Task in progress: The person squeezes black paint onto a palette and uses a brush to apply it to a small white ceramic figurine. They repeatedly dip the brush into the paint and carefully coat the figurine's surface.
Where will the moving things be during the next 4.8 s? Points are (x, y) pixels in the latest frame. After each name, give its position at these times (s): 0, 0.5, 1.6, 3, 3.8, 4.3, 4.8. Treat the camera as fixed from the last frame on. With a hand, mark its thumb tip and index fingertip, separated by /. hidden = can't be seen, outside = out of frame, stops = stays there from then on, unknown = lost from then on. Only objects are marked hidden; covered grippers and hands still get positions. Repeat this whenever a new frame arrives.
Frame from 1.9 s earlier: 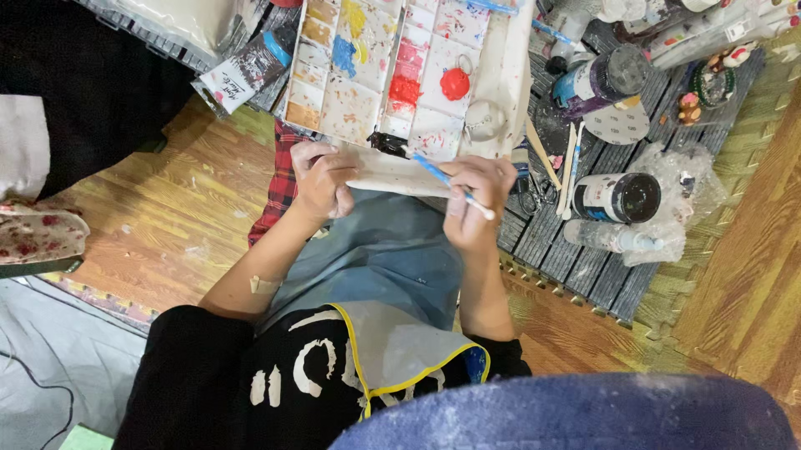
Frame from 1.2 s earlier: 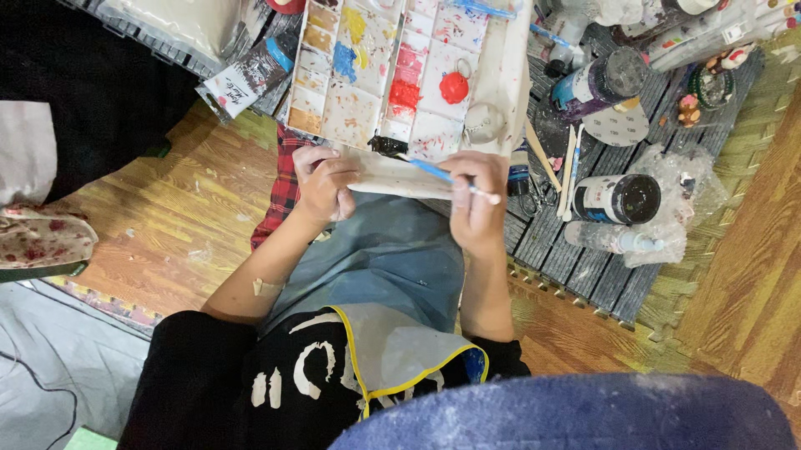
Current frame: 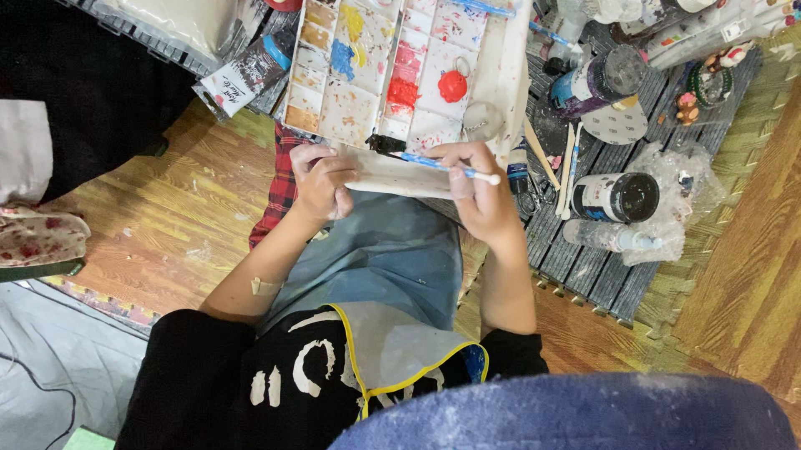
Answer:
blue paintbrush with white ball end: (444, 167) (445, 152) (442, 162) (442, 171) (450, 166) (452, 171) (468, 163)
right hand: (453, 165)/(451, 162) (455, 151)/(452, 146) (460, 151)/(452, 156) (452, 170)/(445, 167) (459, 160)/(453, 157) (467, 164)/(458, 164) (491, 156)/(481, 157)

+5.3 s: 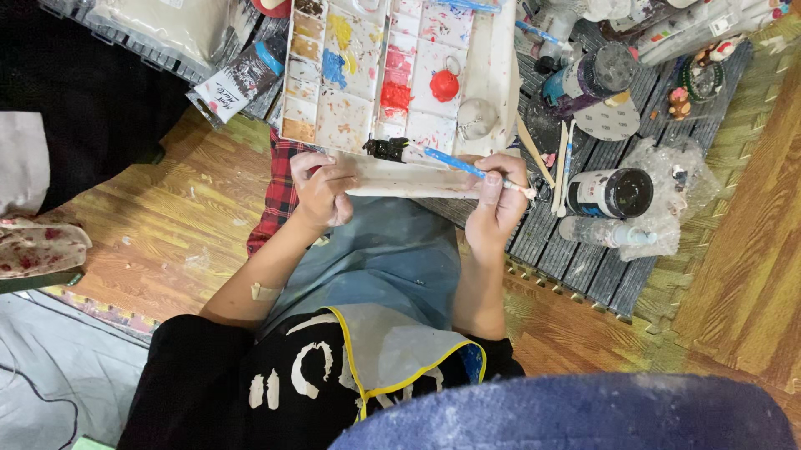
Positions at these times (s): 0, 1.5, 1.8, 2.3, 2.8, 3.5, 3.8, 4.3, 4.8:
blue paintbrush with white ball end: (471, 169) (431, 175) (426, 176) (409, 194) (338, 153) (314, 160) (326, 156) (347, 153) (360, 167)
blue paintbrush with white ferrule: (467, 4) (467, 4) (467, 4) (467, 4) (464, 17) (489, 40) (462, 151) (395, 203) (393, 210)
left hand: (347, 188)/(352, 182) (343, 186)/(349, 175) (304, 157)/(284, 129) (387, 200)/(395, 177) (353, 151)/(341, 148) (338, 155)/(330, 151) (348, 155)/(337, 149) (371, 150)/(350, 147) (381, 162)/(363, 158)
right hand: (493, 170)/(483, 166) (442, 175)/(438, 170) (434, 177)/(431, 173) (400, 195)/(408, 190) (474, 50)/(472, 28) (493, 49)/(504, 37) (469, 148)/(472, 145) (401, 220)/(404, 209) (389, 219)/(394, 207)

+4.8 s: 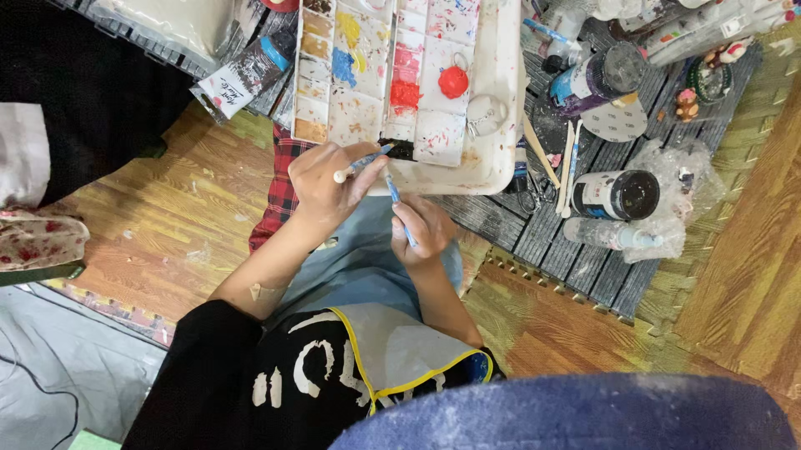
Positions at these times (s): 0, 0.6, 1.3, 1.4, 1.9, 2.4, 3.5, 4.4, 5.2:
blue paintbrush with white ball end: (364, 162) (366, 164) (364, 166) (365, 166) (364, 165) (360, 164) (349, 165) (336, 169) (337, 169)
blue paintbrush with white ferrule: (398, 206) (393, 201) (392, 205) (390, 204) (389, 204) (407, 193) (442, 193) (441, 174) (438, 165)
left hand: (386, 157)/(367, 153) (388, 159)/(368, 155) (389, 159)/(366, 157) (389, 159)/(365, 157) (388, 159)/(364, 157) (383, 157)/(364, 155) (373, 154)/(359, 152) (359, 161)/(344, 157) (357, 159)/(347, 156)
right hand: (393, 215)/(398, 203) (385, 212)/(387, 203) (383, 211)/(385, 204) (381, 210)/(382, 204) (379, 209)/(379, 206) (406, 205)/(406, 197) (448, 198)/(452, 191) (452, 167)/(450, 166) (445, 162)/(442, 159)

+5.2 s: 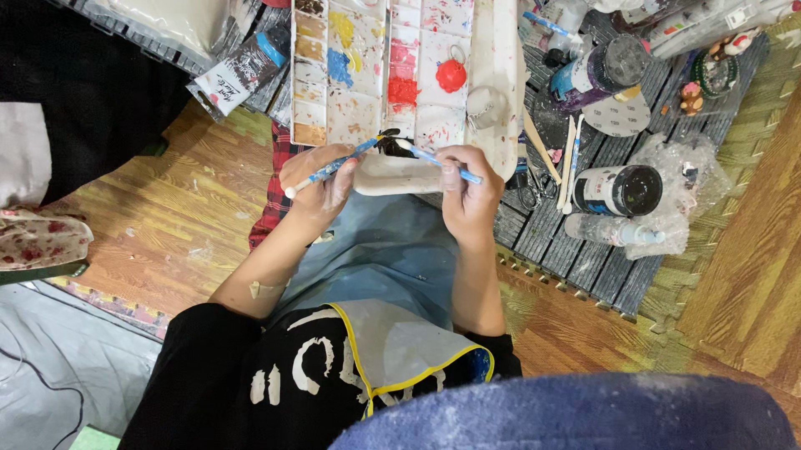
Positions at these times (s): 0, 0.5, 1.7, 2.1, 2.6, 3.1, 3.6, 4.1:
blue paintbrush with white ball end: (335, 165) (336, 165) (357, 186) (355, 186) (356, 184) (351, 178) (338, 169) (339, 166)
blue paintbrush with white ferrule: (438, 161) (432, 164) (422, 197) (441, 189) (443, 183) (458, 175) (456, 166) (455, 164)
left hand: (356, 155)/(346, 152) (359, 157)/(347, 151) (378, 181)/(364, 168) (378, 180)/(362, 168) (377, 177)/(362, 167) (371, 170)/(358, 163) (357, 162)/(347, 154) (357, 157)/(348, 150)
right hand: (445, 157)/(442, 154) (442, 162)/(441, 159) (421, 198)/(426, 191) (451, 195)/(449, 183) (447, 186)/(445, 180) (470, 172)/(463, 170) (473, 156)/(462, 159) (462, 152)/(452, 155)

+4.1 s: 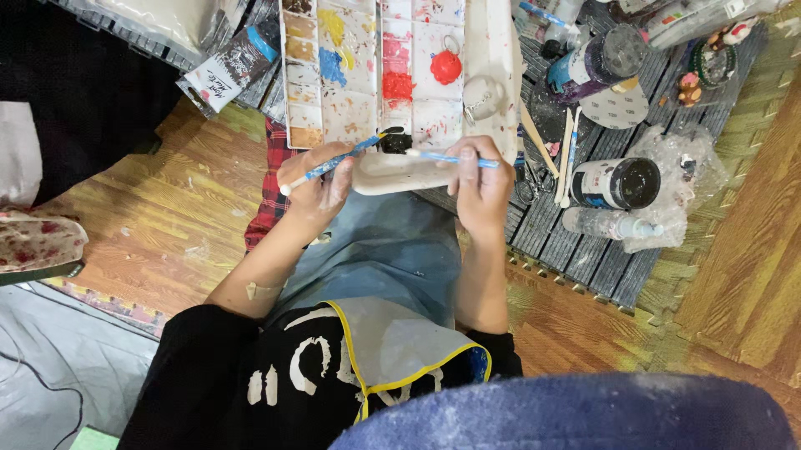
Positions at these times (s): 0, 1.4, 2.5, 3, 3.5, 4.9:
blue paintbrush with white ball end: (334, 162) (320, 156) (309, 152) (312, 154) (305, 152) (305, 164)
blue paintbrush with white ferrule: (452, 159) (455, 148) (492, 158) (498, 164) (483, 168) (471, 160)
left hand: (352, 153)/(343, 147) (334, 148)/(329, 144) (322, 150)/(314, 142) (326, 151)/(318, 143) (319, 149)/(315, 143) (319, 158)/(309, 155)
right hand: (459, 147)/(449, 150) (470, 137)/(458, 142) (527, 153)/(512, 153) (544, 160)/(518, 157) (519, 171)/(506, 165) (483, 164)/(488, 159)

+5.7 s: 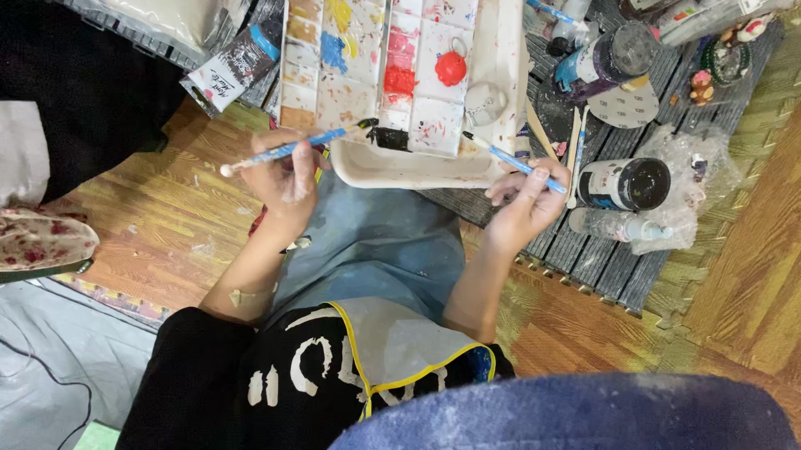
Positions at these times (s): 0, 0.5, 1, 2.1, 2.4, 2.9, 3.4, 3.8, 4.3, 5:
blue paintbrush with white ball end: (290, 149) (264, 135) (260, 144) (312, 153) (314, 153) (316, 158) (322, 168) (325, 171) (326, 171) (334, 170)
blue paintbrush with white ferrule: (514, 162) (476, 161) (433, 159) (430, 148) (447, 149) (445, 151) (441, 178) (420, 177) (430, 177) (442, 178)
left hand: (305, 142)/(296, 138) (276, 124)/(266, 120) (277, 132)/(261, 127) (329, 148)/(313, 144) (338, 149)/(316, 142) (343, 149)/(321, 143) (347, 153)/(335, 148) (354, 157)/(333, 155) (357, 156)/(336, 154) (364, 160)/(344, 157)
right hand: (544, 169)/(536, 164) (496, 174)/(497, 164) (444, 166)/(451, 161) (445, 141)/(446, 140) (457, 145)/(458, 142) (453, 145)/(452, 141) (443, 185)/(447, 176) (424, 186)/(425, 176) (432, 187)/(435, 178) (441, 187)/(445, 178)

